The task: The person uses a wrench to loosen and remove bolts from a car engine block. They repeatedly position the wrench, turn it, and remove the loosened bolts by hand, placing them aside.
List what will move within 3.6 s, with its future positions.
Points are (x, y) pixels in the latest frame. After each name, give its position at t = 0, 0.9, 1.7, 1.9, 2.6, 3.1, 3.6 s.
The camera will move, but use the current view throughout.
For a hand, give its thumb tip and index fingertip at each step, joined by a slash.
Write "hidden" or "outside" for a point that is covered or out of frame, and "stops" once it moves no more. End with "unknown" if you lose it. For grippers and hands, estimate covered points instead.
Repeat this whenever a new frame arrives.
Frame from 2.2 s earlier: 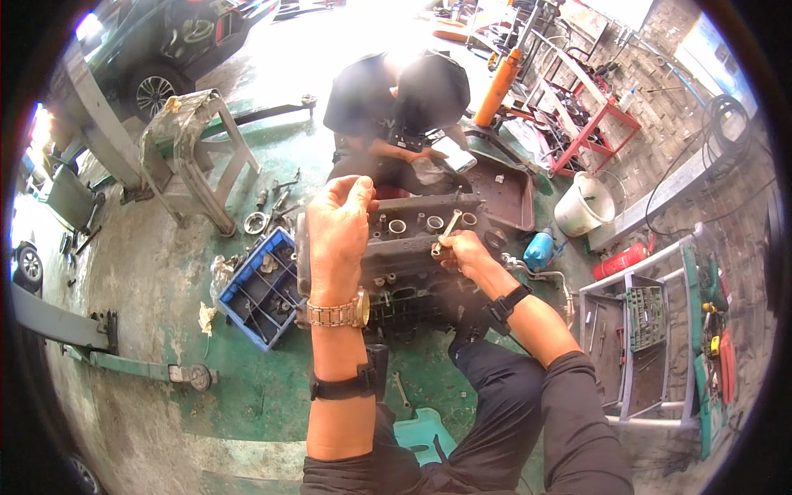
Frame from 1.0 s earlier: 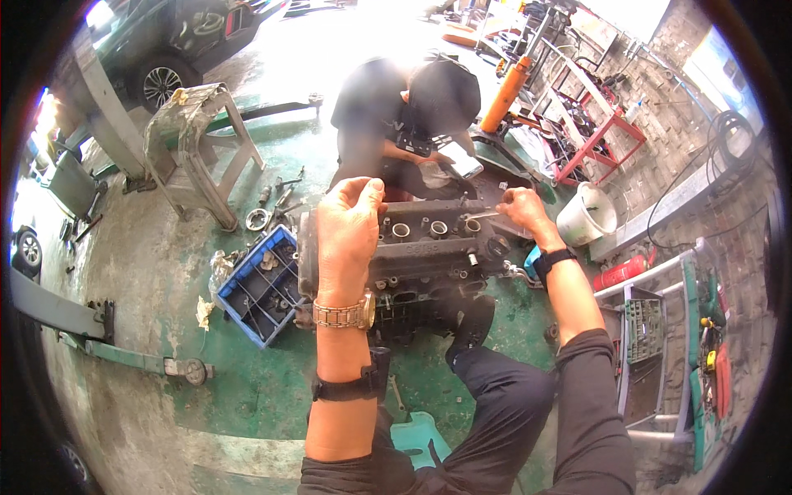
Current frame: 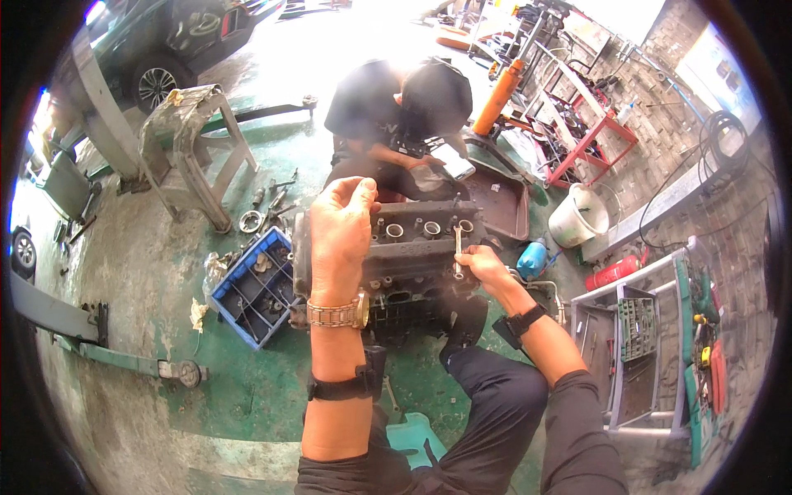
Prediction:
silver combination wrench: (458, 251) (452, 242) (440, 234) (440, 235) (448, 236) (475, 230) (480, 231)
right hand: (457, 256)/(456, 261) (449, 245)/(447, 250) (434, 235)/(430, 240) (436, 236)/(431, 240) (444, 236)/(438, 241) (483, 234)/(482, 233) (487, 238)/(486, 239)

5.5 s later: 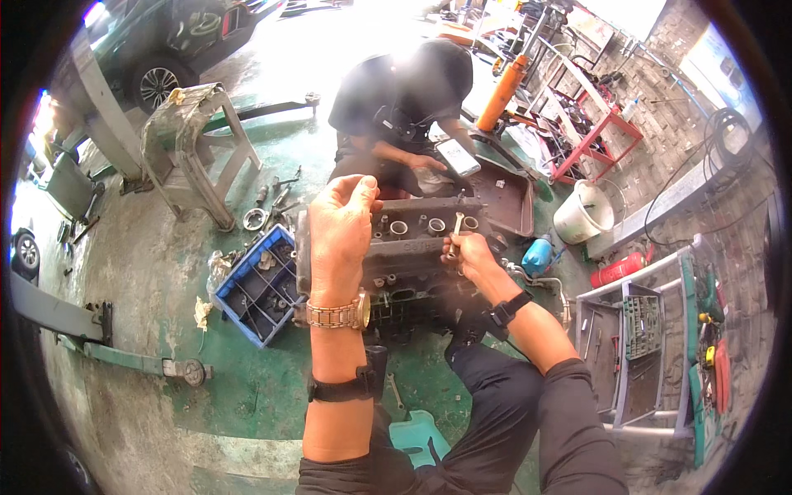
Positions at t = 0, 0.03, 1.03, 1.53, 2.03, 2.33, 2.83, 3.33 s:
silver combination wrench: (455, 235) (459, 235) (485, 207) (481, 200) (472, 197) (467, 193) (472, 209) (479, 228)
left hand: (372, 178)/(375, 181) (372, 178)/(375, 181) (381, 176)/(383, 177) (385, 176)/(387, 180) (390, 178)/(389, 179) stops
right hand: (451, 233)/(446, 235) (454, 235)/(449, 237) (503, 187)/(509, 192) (503, 176)/(504, 180) (488, 160)/(491, 165) (465, 153)/(479, 148) (412, 215)/(412, 209) (490, 238)/(486, 231)

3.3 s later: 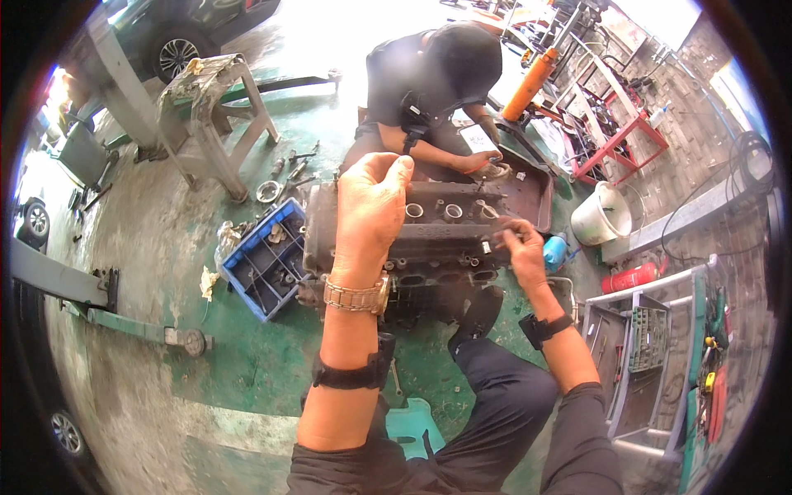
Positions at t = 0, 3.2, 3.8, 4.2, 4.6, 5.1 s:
silver combination wrench: (496, 218) hidden hidden (509, 204) (510, 207) (510, 211)
left hand: (411, 158)/(410, 159) (390, 149)/(388, 160) (420, 150)/(421, 158) stops
right hand: (507, 229)/(504, 222) (420, 182)/(427, 182) (526, 207)/(520, 201) (545, 199)/(537, 196) (549, 208)/(540, 203) (545, 215)/(537, 210)

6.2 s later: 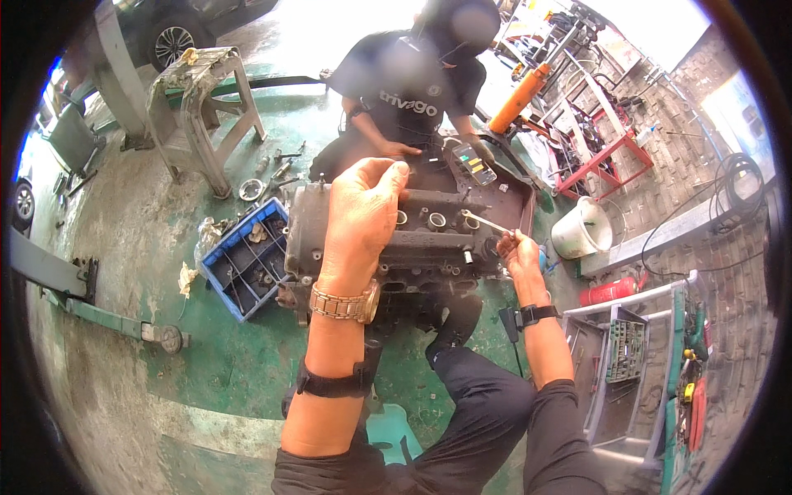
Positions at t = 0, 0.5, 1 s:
right hand: (519, 228)/(513, 229) (520, 216)/(513, 220) (515, 211)/(510, 217)

